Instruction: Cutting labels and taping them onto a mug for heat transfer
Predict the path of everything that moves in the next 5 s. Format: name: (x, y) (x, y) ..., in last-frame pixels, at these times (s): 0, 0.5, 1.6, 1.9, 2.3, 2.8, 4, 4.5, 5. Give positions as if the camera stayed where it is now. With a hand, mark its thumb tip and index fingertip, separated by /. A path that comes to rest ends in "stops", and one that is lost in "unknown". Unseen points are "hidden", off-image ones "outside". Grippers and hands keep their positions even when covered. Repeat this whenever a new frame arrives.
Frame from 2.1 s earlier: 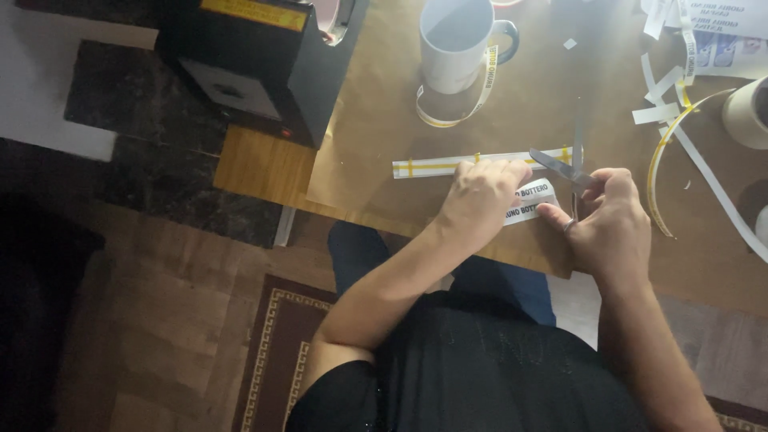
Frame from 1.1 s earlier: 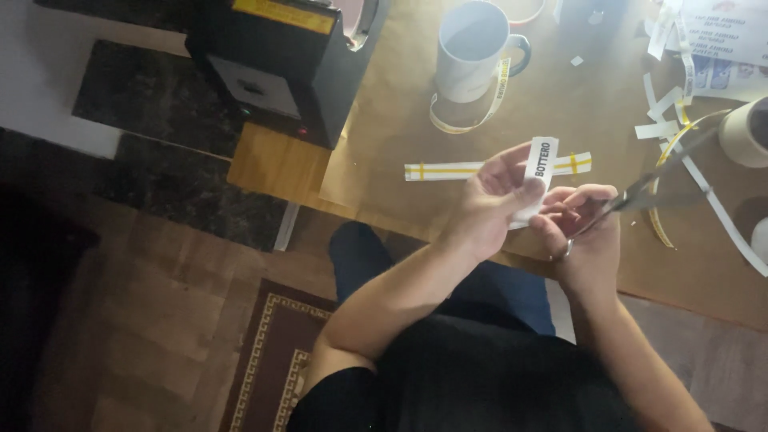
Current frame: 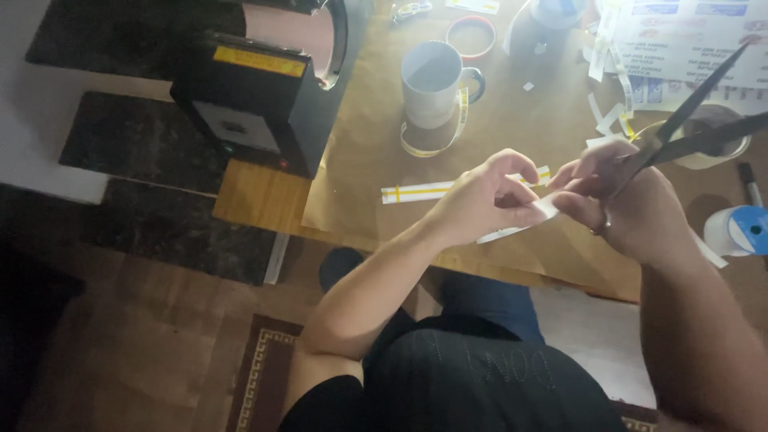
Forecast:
metal scissors: (654, 150) (602, 245) (612, 229) (614, 232) (611, 236) (615, 244) (608, 256) stops
white BRUNO BOTTERO label: (538, 206) (578, 174) (596, 188) (597, 188) (579, 201) (576, 202) (579, 215) (568, 214) (578, 209)
left hand: (545, 218)/(534, 186) (579, 185)/(555, 154) (612, 182)/(632, 139) (621, 166)/(638, 157) (615, 201)/(626, 189) (611, 210)/(608, 195) (614, 215)/(643, 213) (606, 225)/(610, 215) (604, 212)/(587, 213)
right hand: (556, 202)/(577, 181) (575, 284)/(573, 263) (596, 277)/(601, 281) (597, 279)/(601, 283) (598, 287)/(602, 289) (612, 299)/(603, 295) (617, 313)/(588, 309) (614, 312)/(590, 307) (597, 313)/(582, 302)

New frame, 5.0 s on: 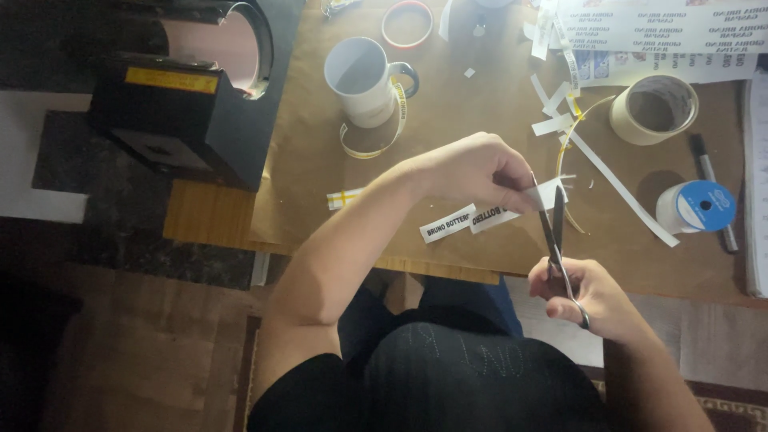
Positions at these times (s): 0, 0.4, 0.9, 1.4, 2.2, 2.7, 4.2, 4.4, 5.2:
metal scissors: (556, 252) (548, 245) (550, 241) (551, 241) (558, 244) (555, 240) (570, 234) (575, 232) (566, 237)
left hand: (533, 210)/(520, 212) (531, 209)/(511, 212) (537, 201)/(515, 207) (544, 203)/(530, 208) (549, 210)/(538, 211) (546, 212)/(536, 214) (556, 217)/(540, 218) (556, 216)/(511, 200) (558, 221)/(549, 223)
right hand: (544, 308)/(535, 296) (525, 293)/(533, 288) (522, 283)/(535, 285) (522, 284)/(540, 286) (532, 293)/(542, 288) (525, 289)/(544, 285) (556, 289)/(554, 278) (557, 282)/(558, 274) (543, 285)/(564, 281)

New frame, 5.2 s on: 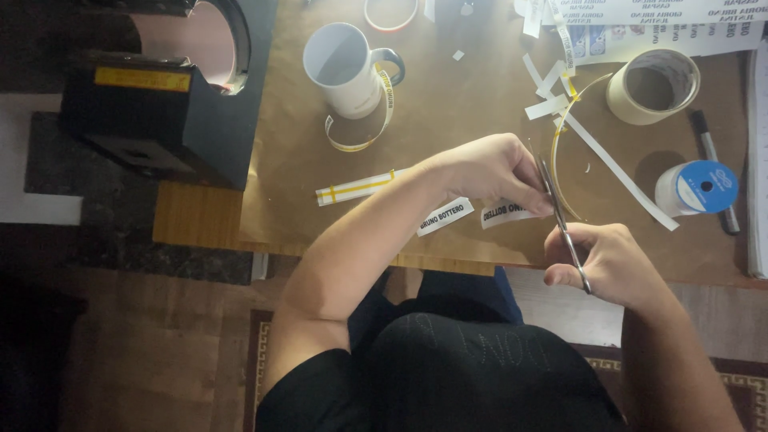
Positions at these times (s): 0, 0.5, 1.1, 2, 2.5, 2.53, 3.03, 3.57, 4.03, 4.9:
metal scissors: (562, 224) (558, 225) (678, 192) (532, 151) (465, 176) (459, 172) (561, 164) (670, 234) (650, 198) (624, 199)
white BRUNO BOTTERO label: (511, 210) (510, 213) (521, 210) (457, 200) (414, 224) (409, 225) (403, 213) (424, 210) (415, 215) (415, 218)
white BRUNO BOTTERO label: (444, 216) (444, 216) (444, 216) (433, 219) (410, 233) (410, 238) (404, 235) (430, 236) (425, 238) (425, 240)
left hand: (551, 211)/(542, 212) (552, 213)/(542, 213) (552, 202)/(538, 204) (423, 238)/(410, 206) (398, 242)/(387, 213) (399, 245)/(381, 213) (385, 256)/(376, 246) (422, 272)/(425, 235) (414, 284)/(419, 241) (416, 281)/(421, 240)
right hand: (538, 275)/(560, 269) (530, 272)/(554, 269) (583, 212)/(581, 206) (492, 214)/(491, 202) (449, 220)/(450, 216) (445, 219)/(448, 216) (537, 219)/(560, 191) (627, 256)/(649, 257) (617, 239)/(673, 238) unknown

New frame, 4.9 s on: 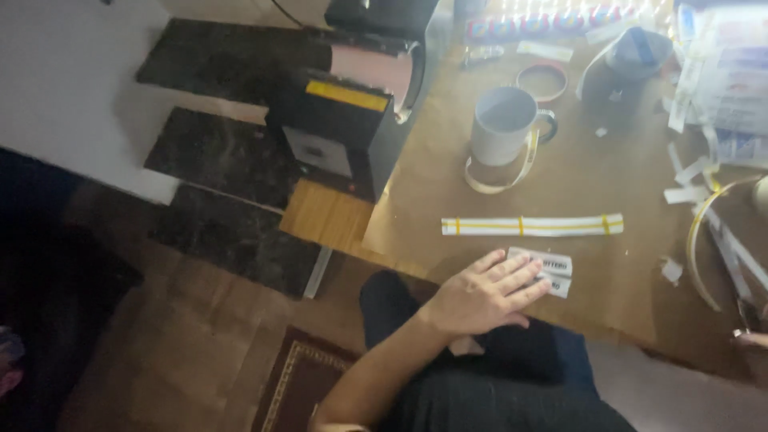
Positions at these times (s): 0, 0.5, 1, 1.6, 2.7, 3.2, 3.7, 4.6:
metal scissors: (756, 296) (741, 291) stops
white BRUNO BOTTERO label: (542, 262) (547, 260) (535, 263) (551, 267) outside outside hidden hidden
white BRUNO BOTTERO label: (550, 284) (544, 277) (529, 276) (546, 277) outside outside hidden hidden
left hand: (531, 323)/(548, 283) (526, 317)/(528, 275) (521, 319)/(532, 276) (522, 323)/(535, 279) unknown

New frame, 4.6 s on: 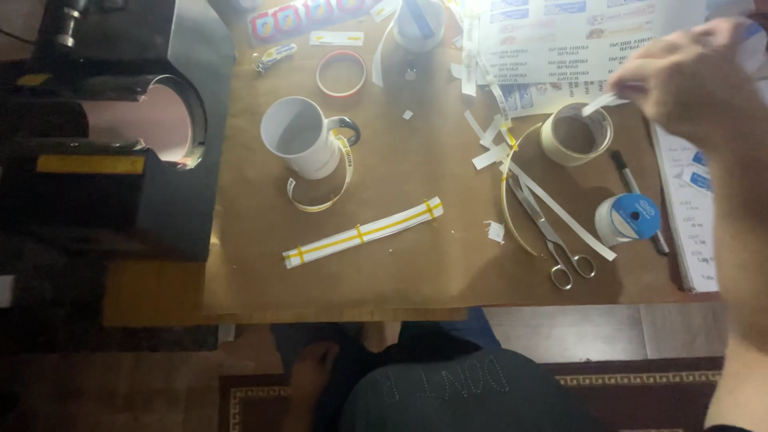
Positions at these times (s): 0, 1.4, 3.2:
short white printed label: (602, 103) (495, 129) hidden
curved paper strip with yellow tape: (504, 178) (477, 161) hidden
left hand: (335, 347)/(336, 345) (329, 355)/(331, 348) (291, 318)/(284, 305)
right hand: (621, 86)/(615, 95) (531, 161)/(522, 156) (497, 211)/(480, 189)

